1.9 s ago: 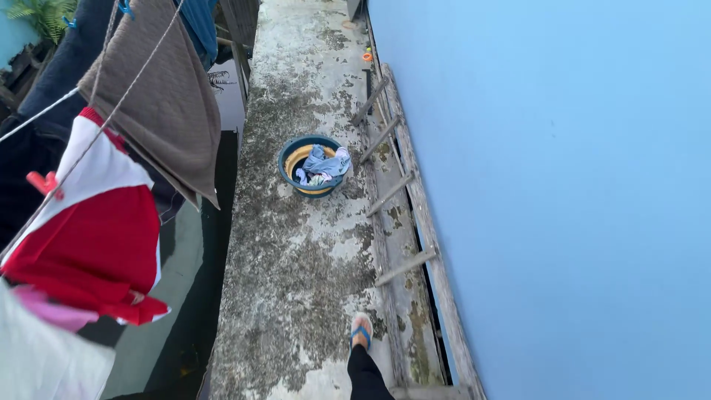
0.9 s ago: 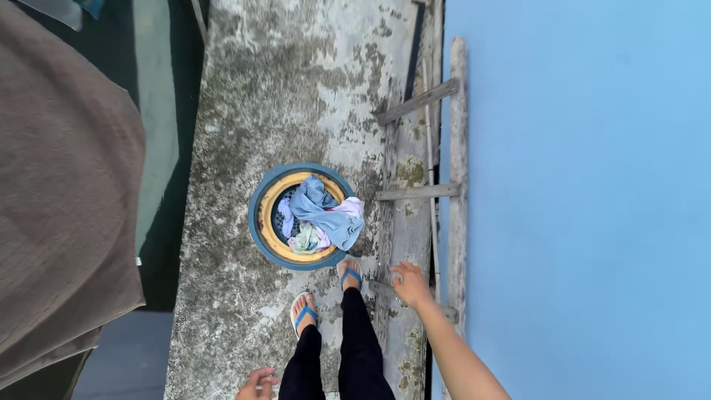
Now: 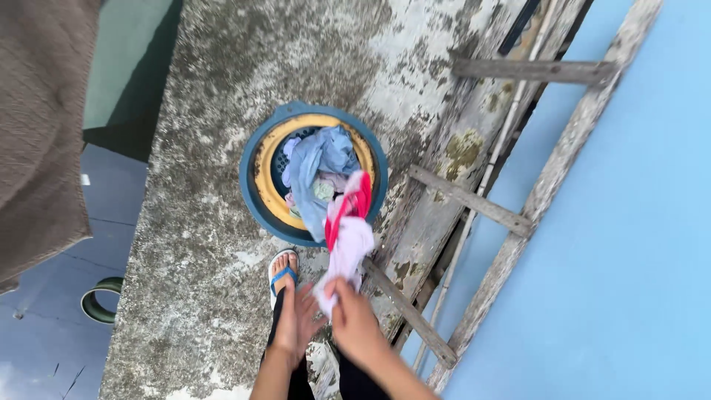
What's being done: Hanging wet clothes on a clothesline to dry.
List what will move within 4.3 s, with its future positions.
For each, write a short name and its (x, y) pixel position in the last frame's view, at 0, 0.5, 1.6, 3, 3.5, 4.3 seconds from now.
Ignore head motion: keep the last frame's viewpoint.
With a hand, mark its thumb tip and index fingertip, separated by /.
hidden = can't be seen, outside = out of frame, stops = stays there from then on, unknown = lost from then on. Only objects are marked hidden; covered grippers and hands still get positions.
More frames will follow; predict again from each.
pale lavender shorts: (347, 258) (330, 291) (388, 272) outside hidden hidden
small red garment: (349, 208) (373, 267) (394, 271) (322, 239) (286, 161) (286, 161)
left hand: (291, 286)/(314, 286) (323, 274)/(338, 276) (306, 309)/(314, 285) (278, 228)/(278, 231) (500, 255)/(448, 155) unknown
right hand: (341, 307)/(332, 295) (381, 270)/(385, 244) (467, 209)/(458, 193) unknown

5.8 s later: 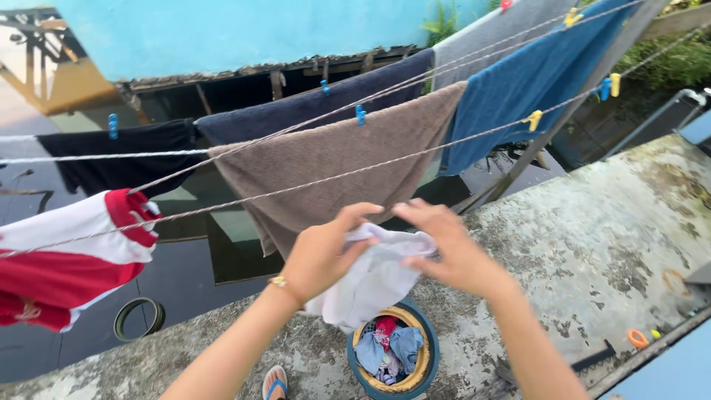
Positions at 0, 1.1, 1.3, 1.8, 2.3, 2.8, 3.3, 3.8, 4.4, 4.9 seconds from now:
pale lavender shorts: (372, 276) (255, 246) (245, 188) (216, 147) (258, 200) (222, 184) (216, 195) hidden hidden hidden
light blue denim pants: (389, 350) (389, 350) (389, 350) (389, 350) (389, 350) (389, 350) (389, 350) (389, 350) (390, 351) (374, 383)
left hand: (367, 240)/(366, 204) (200, 259)/(209, 245) (175, 187)/(187, 181) (163, 137)/(171, 134) (197, 216)/(197, 215) (173, 204)/(173, 201) (174, 229)/(160, 228) (253, 391)/(254, 372) (332, 382)/(324, 381) (351, 374)/(355, 383)
right hand: (397, 253)/(397, 223) (320, 208)/(321, 205) (322, 158)/(322, 159) (282, 116)/(291, 113) (289, 155)/(311, 145) (269, 147)/(276, 125) (267, 202)/(251, 177) (384, 392)/(386, 384) (388, 369)/(390, 370) (408, 399)/(417, 399)

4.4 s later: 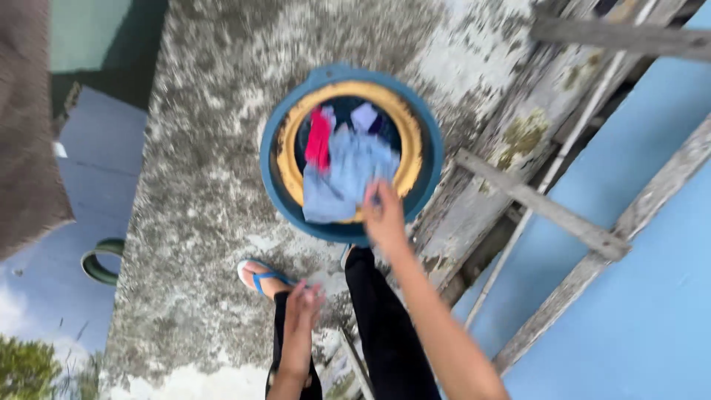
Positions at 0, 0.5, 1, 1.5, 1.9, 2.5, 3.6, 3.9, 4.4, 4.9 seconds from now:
light blue denim pants: (349, 174) (358, 290) (416, 328) outside outside outside hidden hidden hidden hidden
left hand: (308, 296)/(303, 280) (317, 289)/(335, 283) (368, 376)/(362, 322) outside outside outside unknown
right hand: (367, 198)/(370, 198) (432, 284)/(446, 249) outside/(391, 383) outside outside outside unknown

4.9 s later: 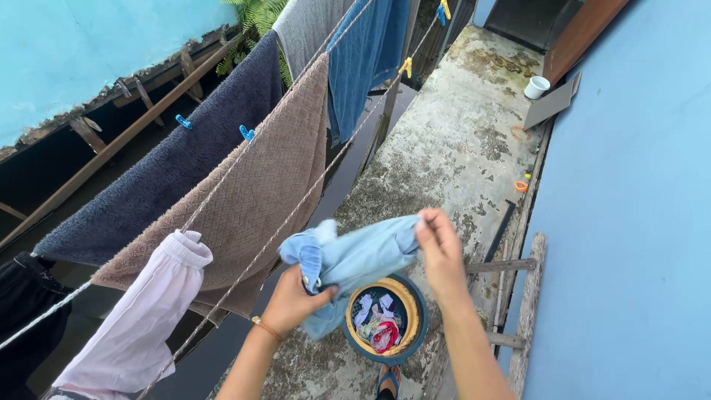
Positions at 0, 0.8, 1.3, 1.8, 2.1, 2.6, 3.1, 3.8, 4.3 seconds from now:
light blue denim pants: (347, 261) (343, 282) (352, 296) (329, 291) (376, 267) (389, 275) (386, 263) (492, 234) (501, 194)
left hand: (335, 293)/(328, 268) (310, 281)/(260, 258) (307, 293)/(318, 285) (300, 265)/(333, 262) (282, 292)/(279, 288) (297, 243)/(317, 242) (402, 234)/(398, 216) (451, 214)/(437, 200) (429, 162)/(435, 156)
right hand: (418, 223)/(411, 227) (377, 260)/(360, 259) (401, 261)/(380, 264) (358, 291)/(352, 267) (481, 221)/(478, 208) (529, 249)/(522, 240) (422, 247)/(427, 229) (545, 219)/(535, 210) (558, 201)/(542, 195)

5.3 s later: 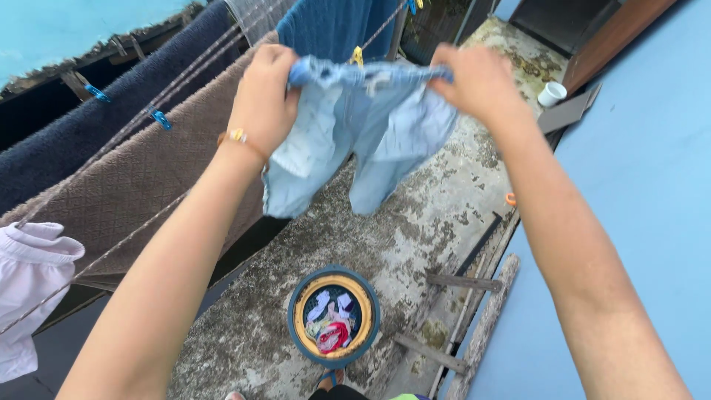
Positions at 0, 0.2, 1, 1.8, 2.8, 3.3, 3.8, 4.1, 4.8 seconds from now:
light blue denim pants: (355, 128) (398, 115) (372, 240) (276, 218) (251, 217) (256, 219) (242, 232) (210, 224) (229, 227)
yellow clothespin: (358, 56) (358, 56) (358, 56) (358, 56) (358, 56) (358, 56) (358, 56) (358, 56) (394, 125)
left hand: (294, 89)/(296, 69) (329, 152)/(349, 131) (304, 265)/(323, 253) (182, 241)/(172, 215) (129, 209)/(123, 196) (148, 245)/(143, 235) (123, 251)/(125, 250) (139, 226)/(70, 181) (177, 184)/(176, 168)
right hand: (432, 79)/(439, 64) (490, 130)/(486, 130) (455, 260)/(451, 236) (283, 133)/(280, 125) (226, 127)/(240, 113) (250, 100)/(259, 106) (275, 95)/(280, 94) (385, 94)/(356, 87) (409, 115)/(403, 119)

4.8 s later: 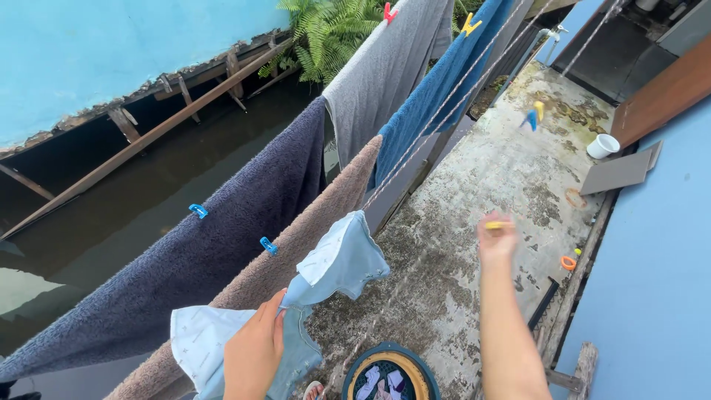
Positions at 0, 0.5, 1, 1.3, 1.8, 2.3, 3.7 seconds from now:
light blue denim pants: (287, 300) (271, 300) (214, 305) stops
yellow clothespin: (497, 224) (288, 287) (247, 308) hidden hidden hidden hidden
pale pink garment: (383, 392) (383, 392) (383, 392) (383, 392) outside outside (559, 359)
left hand: (282, 315)/(281, 292) (278, 316)/(277, 298) (307, 395)/(314, 372) outside outside outside (623, 348)/(632, 332)
right hand: (514, 214)/(504, 216) (290, 295)/(269, 284) (416, 342)/(412, 312) outside outside outside outside/(679, 380)

